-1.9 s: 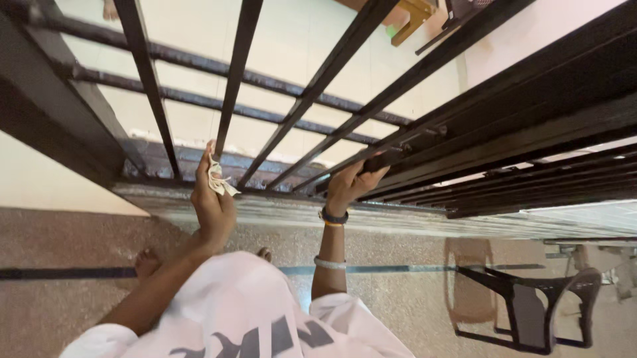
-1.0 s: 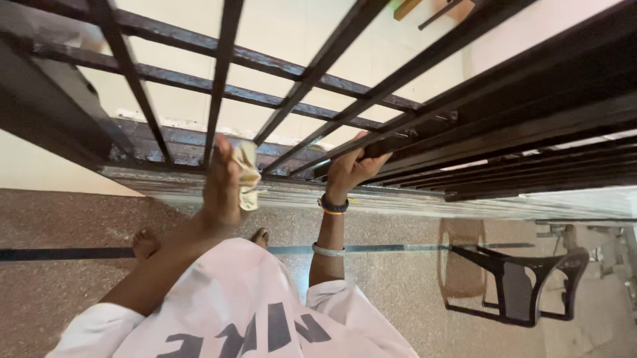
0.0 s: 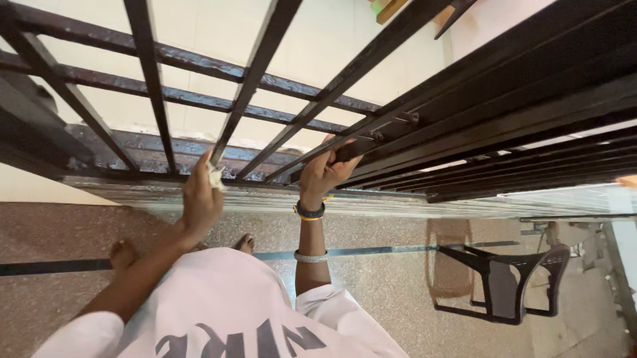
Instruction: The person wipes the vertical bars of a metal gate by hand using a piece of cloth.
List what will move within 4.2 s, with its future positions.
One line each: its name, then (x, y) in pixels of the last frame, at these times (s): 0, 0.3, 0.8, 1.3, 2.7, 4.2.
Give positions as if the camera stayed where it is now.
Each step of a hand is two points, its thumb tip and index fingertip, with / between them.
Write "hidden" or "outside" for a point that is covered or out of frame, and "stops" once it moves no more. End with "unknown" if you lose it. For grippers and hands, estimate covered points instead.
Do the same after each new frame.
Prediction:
small cream cloth: (215, 176) (223, 173) (232, 177) (260, 161) (259, 178) (276, 201)
left hand: (216, 172)/(211, 146) (222, 184)/(205, 159) (225, 189)/(223, 158) (259, 155)/(258, 124) (255, 184)/(257, 150) (272, 206)/(268, 184)
right hand: (333, 138)/(339, 140) (330, 142)/(334, 141) (314, 141)/(321, 140) (318, 143)/(324, 145) (330, 153)/(316, 134) (336, 171)/(365, 170)

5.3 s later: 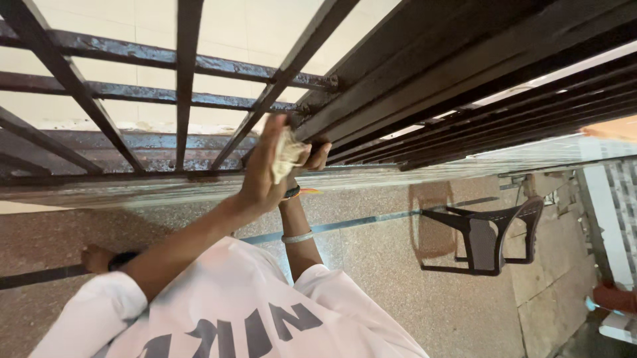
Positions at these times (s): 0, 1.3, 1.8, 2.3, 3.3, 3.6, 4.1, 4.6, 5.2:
small cream cloth: (286, 154) (236, 141) (251, 143) (218, 194) (269, 157) (255, 164) (258, 169) (275, 156) (366, 154)
left hand: (275, 158)/(276, 121) (235, 143)/(227, 106) (252, 140)/(233, 109) (212, 204)/(207, 161) (263, 163)/(259, 129) (251, 177)/(247, 135) (245, 173)/(250, 140) (268, 153)/(260, 123) (355, 214)/(373, 159)
right hand: (283, 141)/(305, 148) (279, 141)/(301, 145) (278, 142)/(302, 148) (277, 143)/(300, 146) (273, 146)/(301, 153) (269, 144)/(301, 149) (272, 148)/(300, 156) (270, 164)/(292, 151) (354, 163)/(359, 153)

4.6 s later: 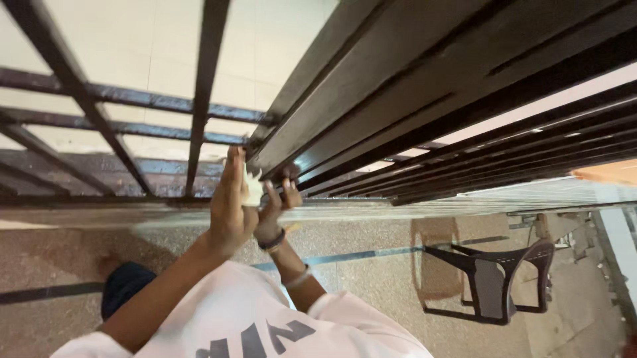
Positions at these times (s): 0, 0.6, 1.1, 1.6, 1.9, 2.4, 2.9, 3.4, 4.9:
small cream cloth: (251, 187) (342, 186) (399, 187) (327, 222) (345, 209) (331, 222) (329, 225) (343, 210) (359, 215)
left hand: (247, 185)/(235, 157) (325, 244)/(345, 191) (362, 194)/(340, 143) (330, 206)/(321, 202) (312, 200)/(306, 203) (322, 197)/(309, 207) (314, 201)/(307, 204) (286, 204)/(281, 205) (326, 202)/(316, 208)
right hand: (256, 195)/(276, 182) (333, 195)/(339, 185) (395, 186)/(417, 178) (327, 224)/(328, 218) (344, 209)/(345, 199) (335, 226)/(330, 218) (327, 228)/(327, 217) (338, 214)/(349, 211) (350, 223)/(358, 221)

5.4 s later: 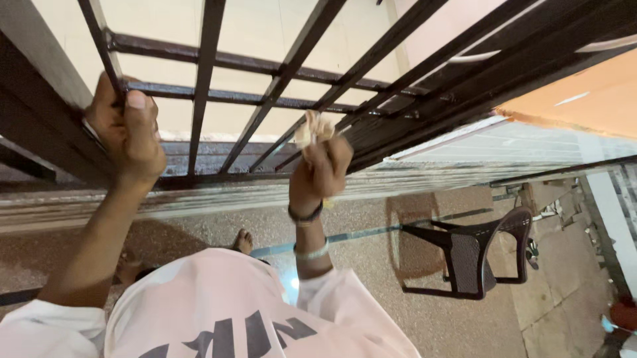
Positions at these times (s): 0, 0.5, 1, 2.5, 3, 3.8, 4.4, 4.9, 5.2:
small cream cloth: (313, 130) (282, 165) (271, 167) (271, 173) (277, 171) (273, 172) (271, 173) (277, 161) (295, 154)
left hand: (136, 92)/(141, 109) (149, 93)/(147, 112) (150, 92)/(149, 113) (146, 100)/(151, 116) (150, 95)/(154, 113) (151, 94)/(156, 110) (157, 97)/(155, 117) (155, 96)/(159, 113) (142, 93)/(145, 111)
right hand: (307, 146)/(307, 147) (277, 163)/(282, 157) (270, 161)/(273, 155) (268, 168)/(269, 160) (270, 164)/(276, 157) (270, 168)/(272, 161) (267, 168)/(271, 165) (273, 158)/(273, 154) (291, 143)/(289, 149)

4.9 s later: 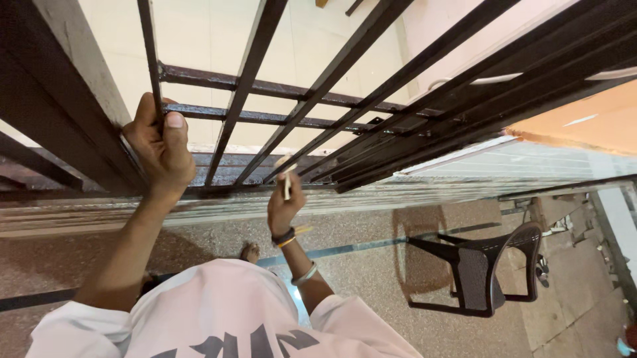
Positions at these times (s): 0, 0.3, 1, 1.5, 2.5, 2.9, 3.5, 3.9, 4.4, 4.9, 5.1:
small cream cloth: (286, 176) (303, 169) (310, 159) (312, 160) (275, 177) (292, 168) (311, 163) (295, 158) (287, 169) (294, 161) (296, 157)
left hand: (175, 113)/(177, 129) (162, 111)/(163, 127) (172, 112)/(172, 126) (168, 117)/(168, 128) (174, 120)/(168, 127) (168, 120)/(168, 129) (189, 139)/(195, 139) (194, 172)/(192, 149) (185, 180)/(201, 159) stops
right hand: (282, 172)/(282, 169) (300, 159)/(298, 164) (303, 167)/(304, 145) (309, 163)/(319, 144) (276, 181)/(277, 173) (295, 169)/(284, 162) (308, 172)/(316, 152) (298, 173)/(309, 156) (286, 182)/(288, 174) (294, 173)/(293, 167) (297, 169)/(297, 164)

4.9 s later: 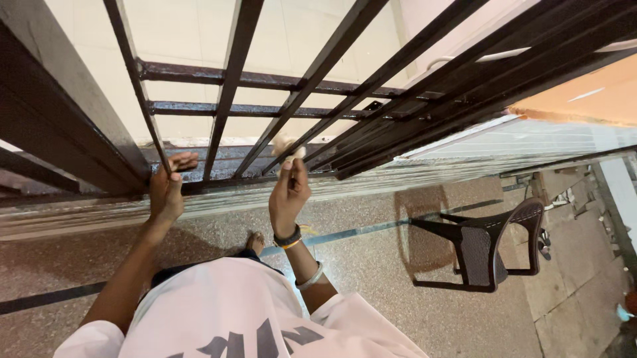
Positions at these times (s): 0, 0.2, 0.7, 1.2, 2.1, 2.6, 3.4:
small cream cloth: (288, 151) (289, 147) (278, 157) (284, 159) (279, 156) (282, 166) (290, 155)
left hand: (175, 175)/(188, 155) (174, 176)/(187, 156) (173, 172)/(181, 155) (169, 172)/(174, 162) (172, 169)/(177, 165) (178, 167)/(183, 164) (179, 170)/(183, 168)
right hand: (288, 164)/(287, 157) (291, 160)/(291, 154) (276, 169)/(278, 167) (278, 165)/(277, 168) (278, 164)/(276, 174) (280, 173)/(281, 171) (288, 169)/(294, 162)

